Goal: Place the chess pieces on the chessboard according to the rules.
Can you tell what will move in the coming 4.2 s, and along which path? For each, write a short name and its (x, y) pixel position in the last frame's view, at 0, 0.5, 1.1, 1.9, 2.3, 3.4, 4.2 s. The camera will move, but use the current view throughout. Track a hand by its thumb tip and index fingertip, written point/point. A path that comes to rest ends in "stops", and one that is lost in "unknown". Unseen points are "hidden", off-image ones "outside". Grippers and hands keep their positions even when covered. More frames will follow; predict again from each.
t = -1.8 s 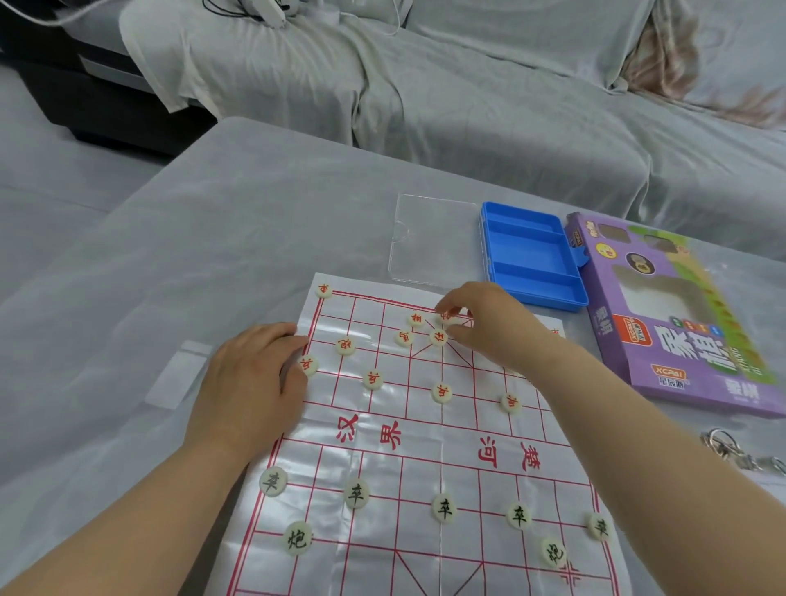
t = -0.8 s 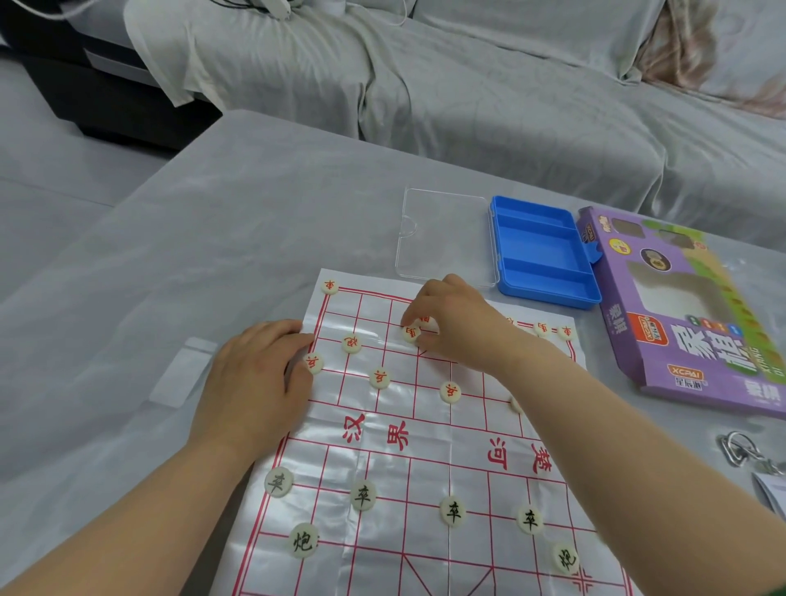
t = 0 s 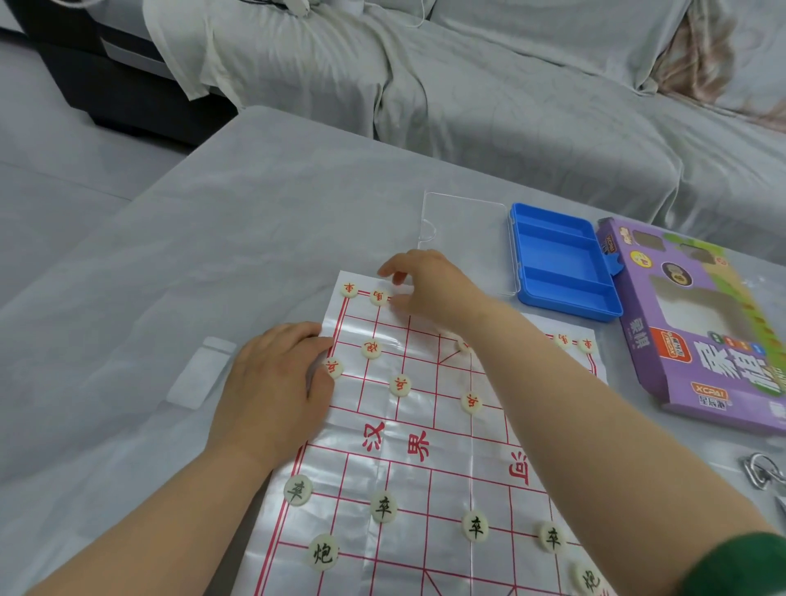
round red elephant chess piece: (445, 326) (445, 326) (427, 325) (410, 305) stops
round red advisor chess piece: (464, 345) (464, 345) (464, 345) (464, 345) (464, 345) (450, 334) (444, 312)
right hand: (389, 292)/(375, 269) (445, 322)/(428, 305) (407, 324)/(423, 312) (403, 304)/(406, 289) (480, 322)/(469, 306) (438, 329)/(436, 295) (434, 305)/(432, 286)

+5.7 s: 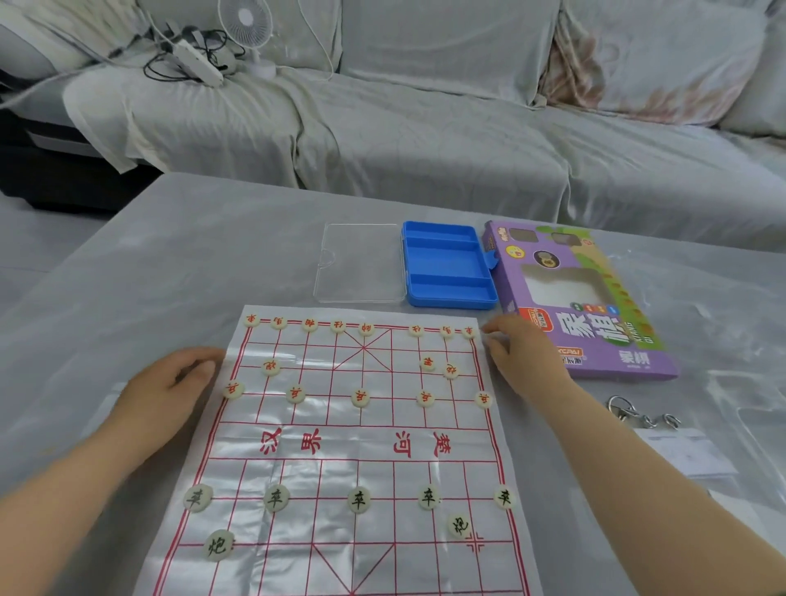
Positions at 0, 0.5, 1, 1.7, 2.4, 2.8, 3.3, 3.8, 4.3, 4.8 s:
left hand: (207, 358)/(222, 345) (306, 275)/(301, 262) (400, 322)/(400, 303) (427, 325)/(424, 310) (339, 317)/(347, 299) (376, 324)/(380, 308) (369, 322)/(376, 308) (431, 332)/(432, 306) (431, 328)/(434, 304) (359, 344)/(369, 334)
right hand: (483, 332)/(477, 323) (489, 307)/(491, 287) (478, 304)/(492, 279) (476, 301)/(491, 280) (476, 302)/(491, 282) (475, 303)/(490, 282) (475, 303)/(488, 282) (487, 302)/(493, 282) (485, 302)/(493, 281) (459, 328)/(452, 311)

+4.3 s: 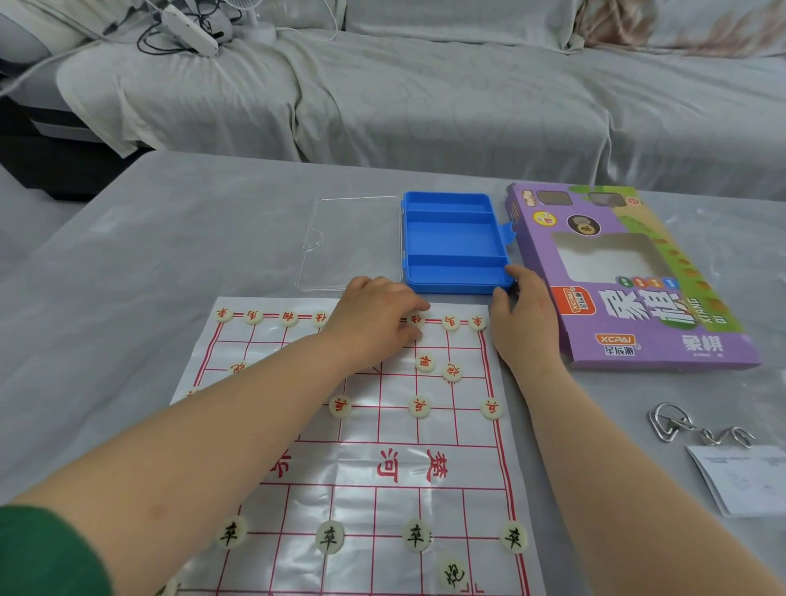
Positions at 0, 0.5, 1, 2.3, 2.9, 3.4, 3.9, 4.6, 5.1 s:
round red advisor chess piece: (416, 318) (415, 321) (415, 321) (415, 321) (415, 321) (415, 321) (415, 321) (374, 324) (379, 321)
round red elephant chess piece: (425, 362) (425, 362) (426, 357) (381, 319) (380, 319) (391, 313) (458, 318) (426, 316) (415, 320)
left hand: (429, 318)/(435, 288) (337, 341)/(353, 328) (323, 362)/(341, 359) (325, 356)/(343, 346) (324, 357)/(343, 345) (324, 359)/(341, 353) (393, 320)/(395, 296) stops
right hand: (496, 285)/(507, 258) (461, 319)/(454, 297) (411, 361)/(398, 342) (361, 318)/(368, 300) (370, 319)/(372, 294) (375, 310)/(380, 293) (444, 315)/(446, 297) (412, 309)/(414, 290) (399, 316)/(405, 295)

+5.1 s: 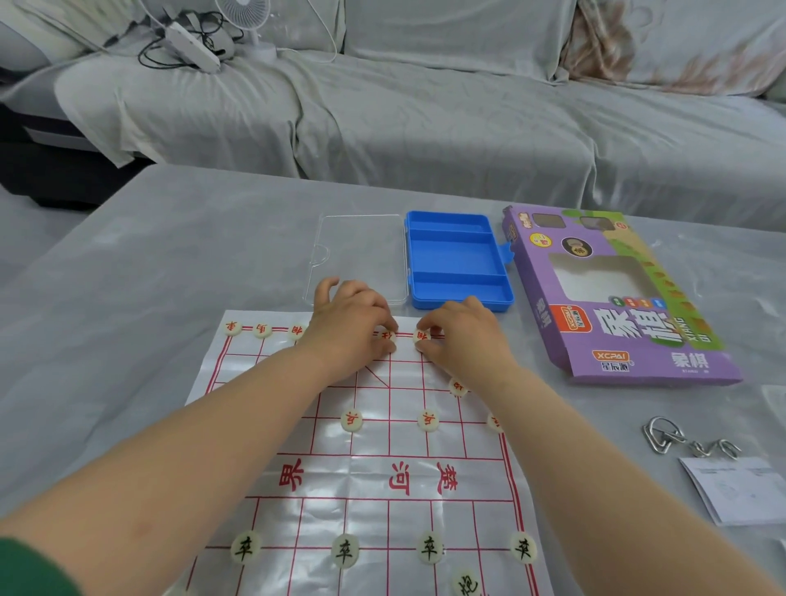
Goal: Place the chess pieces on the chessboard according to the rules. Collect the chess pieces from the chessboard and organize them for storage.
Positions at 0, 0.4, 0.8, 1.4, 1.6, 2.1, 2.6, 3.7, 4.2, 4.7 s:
blue plastic case with clear hinged lid: (457, 259) (457, 259) (457, 259) (457, 259) (457, 259) (457, 259) (457, 259) (460, 257) (481, 253) (504, 255)
left hand: (402, 331)/(402, 315) (379, 317)/(379, 294) (363, 326)/(362, 308) (334, 326)/(331, 293) (321, 331)/(317, 303) (272, 315)/(282, 307) (292, 312)/(300, 304) (313, 277)/(308, 282) (337, 269)/(330, 254) (342, 240)/(333, 218)
right hand: (407, 331)/(410, 311) (445, 325)/(444, 303) (419, 330)/(424, 305) (463, 320)/(461, 301) (496, 352)/(491, 338) (442, 379)/(445, 357) (444, 373)/(443, 344) (510, 289)/(515, 289) (531, 287)/(521, 288) (557, 286)/(549, 275)

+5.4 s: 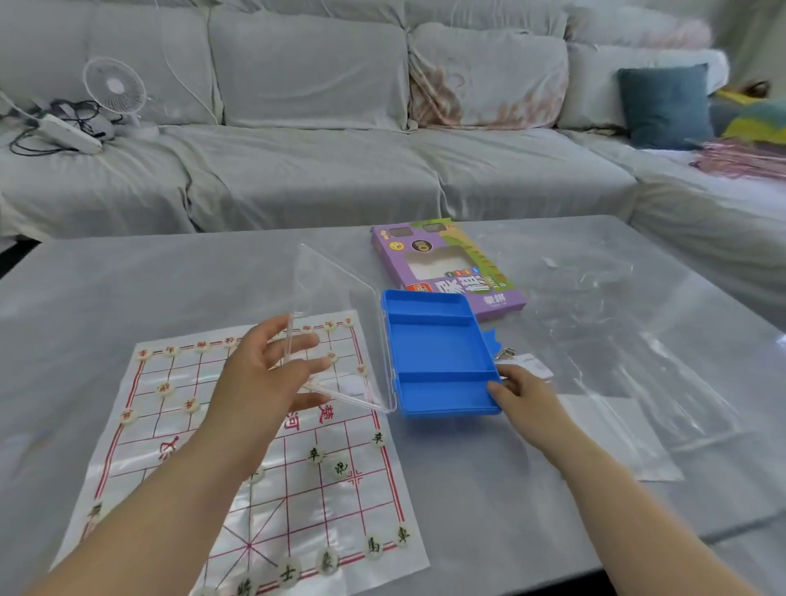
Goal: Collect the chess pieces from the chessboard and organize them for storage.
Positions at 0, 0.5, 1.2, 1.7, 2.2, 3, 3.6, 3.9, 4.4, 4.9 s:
blue plastic case with clear hinged lid: (440, 351) (448, 382) (441, 391) (442, 389) (433, 390) (423, 383) (423, 382) (425, 380) (423, 383) (410, 372)
folded white instruction paper: (528, 366) (528, 366) (507, 377) (510, 378) (525, 379) (436, 373) stops
bunch of metal puzzle rings: (506, 353) (506, 353) (506, 353) (506, 353) (506, 353) (477, 364) (473, 367) (501, 368) (428, 417) (568, 412)
left hand: (315, 355)/(295, 306) (324, 378)/(300, 329) (341, 382)/(319, 336) (384, 406)/(366, 348) (352, 395)/(344, 340) (350, 388)/(332, 337) (353, 387)/(332, 341) (354, 385)/(337, 340) (352, 388)/(337, 341) (327, 380)/(312, 331)
right hand: (490, 382)/(479, 365) (507, 387)/(489, 385) (509, 376)/(497, 344) (505, 375)/(503, 356) (506, 362)/(510, 361) (479, 381)/(472, 342) (468, 369)/(466, 356) (488, 366)/(495, 358) (421, 402)/(408, 380) (467, 384)/(460, 371)

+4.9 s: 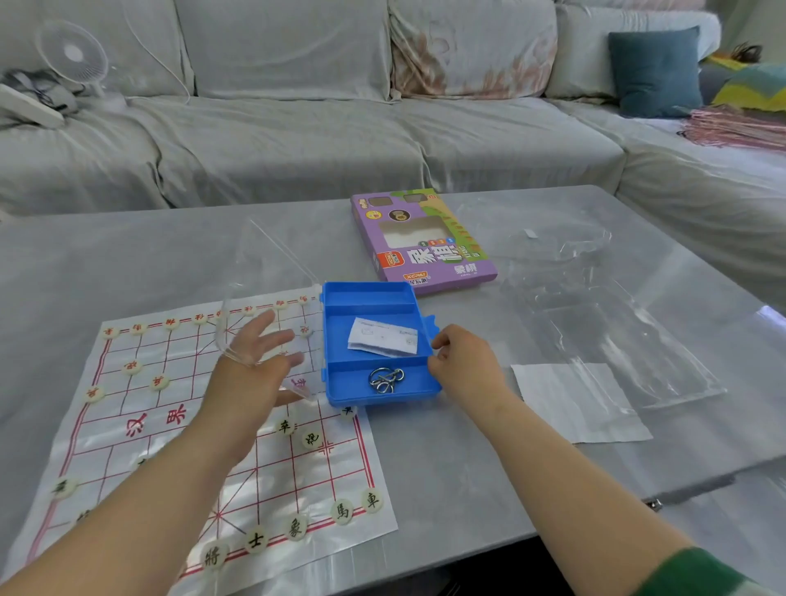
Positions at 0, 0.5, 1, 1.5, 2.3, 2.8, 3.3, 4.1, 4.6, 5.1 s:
blue plastic case with clear hinged lid: (379, 342) (378, 333) (480, 330) (495, 337) (501, 335) (499, 337) (478, 343) (458, 355) stops
small metal puzzle hook: hidden hidden hidden (427, 372) hidden hidden (456, 406) (434, 396) hidden hidden
left hand: (293, 351)/(276, 302) (293, 339)/(272, 291) (410, 327)/(397, 285) (430, 332)/(419, 293) (404, 282)/(417, 277) (396, 289)/(413, 283) (366, 304)/(379, 289) (379, 317)/(373, 283) (491, 361)/(488, 305) (470, 416)/(469, 396)
right hand: (439, 353)/(433, 341) (439, 342)/(433, 332) (536, 345)/(531, 337) (542, 358)/(540, 347) (401, 378)/(402, 340) (421, 389)/(406, 376) (464, 402)/(446, 391) (512, 354)/(517, 336) (510, 363)/(500, 354) (513, 361)/(502, 355)

